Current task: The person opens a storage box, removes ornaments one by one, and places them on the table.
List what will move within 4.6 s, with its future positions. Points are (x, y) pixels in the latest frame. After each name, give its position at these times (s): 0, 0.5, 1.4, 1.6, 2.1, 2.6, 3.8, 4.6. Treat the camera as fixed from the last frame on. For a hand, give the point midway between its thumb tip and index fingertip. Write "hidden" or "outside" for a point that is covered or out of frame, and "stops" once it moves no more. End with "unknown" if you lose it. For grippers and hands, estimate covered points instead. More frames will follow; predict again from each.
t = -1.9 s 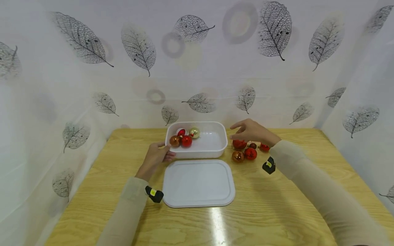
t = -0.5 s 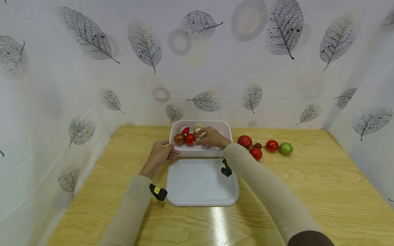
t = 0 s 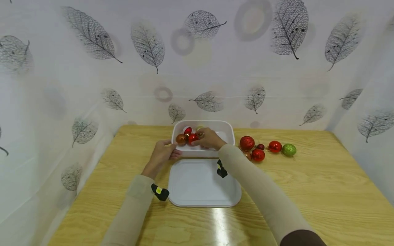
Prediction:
shiny red ball ornament: (192, 139) (192, 139) (200, 137) (202, 134) (213, 129) (226, 127) (271, 141) (275, 155)
right hand: (193, 139) (191, 139) (198, 137) (201, 136) (211, 130) (224, 128) (269, 140) (274, 154)

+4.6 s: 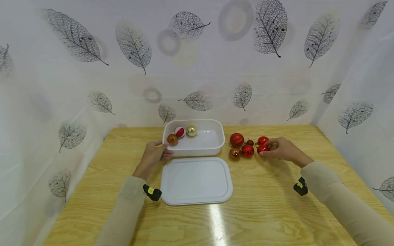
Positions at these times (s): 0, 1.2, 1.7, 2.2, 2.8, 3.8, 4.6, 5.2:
right hand: (262, 150) (262, 151) (261, 146) (249, 134) (222, 133) (199, 132) (192, 131) (191, 131)

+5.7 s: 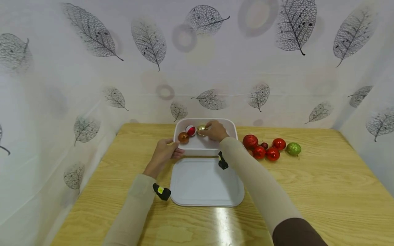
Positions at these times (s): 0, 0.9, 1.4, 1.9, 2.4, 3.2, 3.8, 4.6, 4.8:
gold ball ornament: (203, 131) (206, 127) (213, 121) (228, 117) (253, 118) (290, 132) (296, 150) (290, 159) (290, 160)
right hand: (202, 130) (206, 128) (213, 121) (228, 118) (252, 118) (290, 131) (299, 149) (292, 159) (291, 159)

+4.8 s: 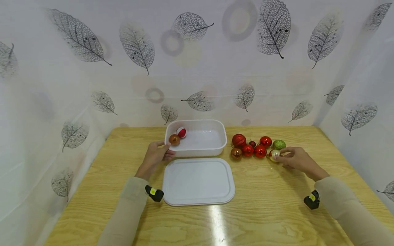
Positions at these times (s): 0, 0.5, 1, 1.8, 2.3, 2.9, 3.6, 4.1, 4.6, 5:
right hand: (276, 155) (277, 155) (282, 149) (256, 123) (224, 123) (198, 134) (180, 141) (176, 141) (173, 142) (172, 143)

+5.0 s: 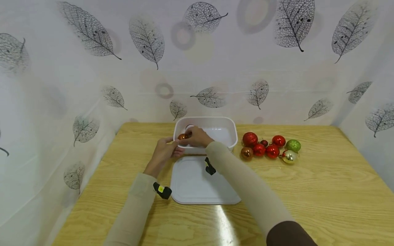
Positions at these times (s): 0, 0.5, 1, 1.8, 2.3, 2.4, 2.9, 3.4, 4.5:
copper ball ornament: (183, 138) (188, 136) (196, 128) (218, 124) (241, 129) (245, 130) (257, 145) (263, 159) (263, 164)
right hand: (181, 140) (186, 137) (194, 128) (217, 125) (240, 129) (244, 131) (257, 146) (264, 160) (263, 165)

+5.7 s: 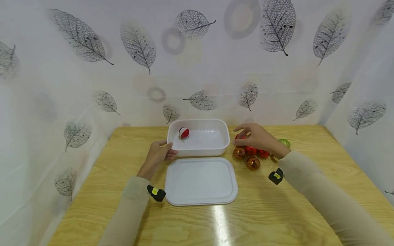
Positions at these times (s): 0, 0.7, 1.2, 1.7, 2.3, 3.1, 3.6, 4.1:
red and white ball ornament: (184, 133) (184, 133) (184, 133) (184, 133) (184, 132) (184, 130) (184, 125) (192, 126)
right hand: (233, 137) (200, 136) (191, 134) (187, 133) (184, 132) (183, 129) (183, 123) (191, 125)

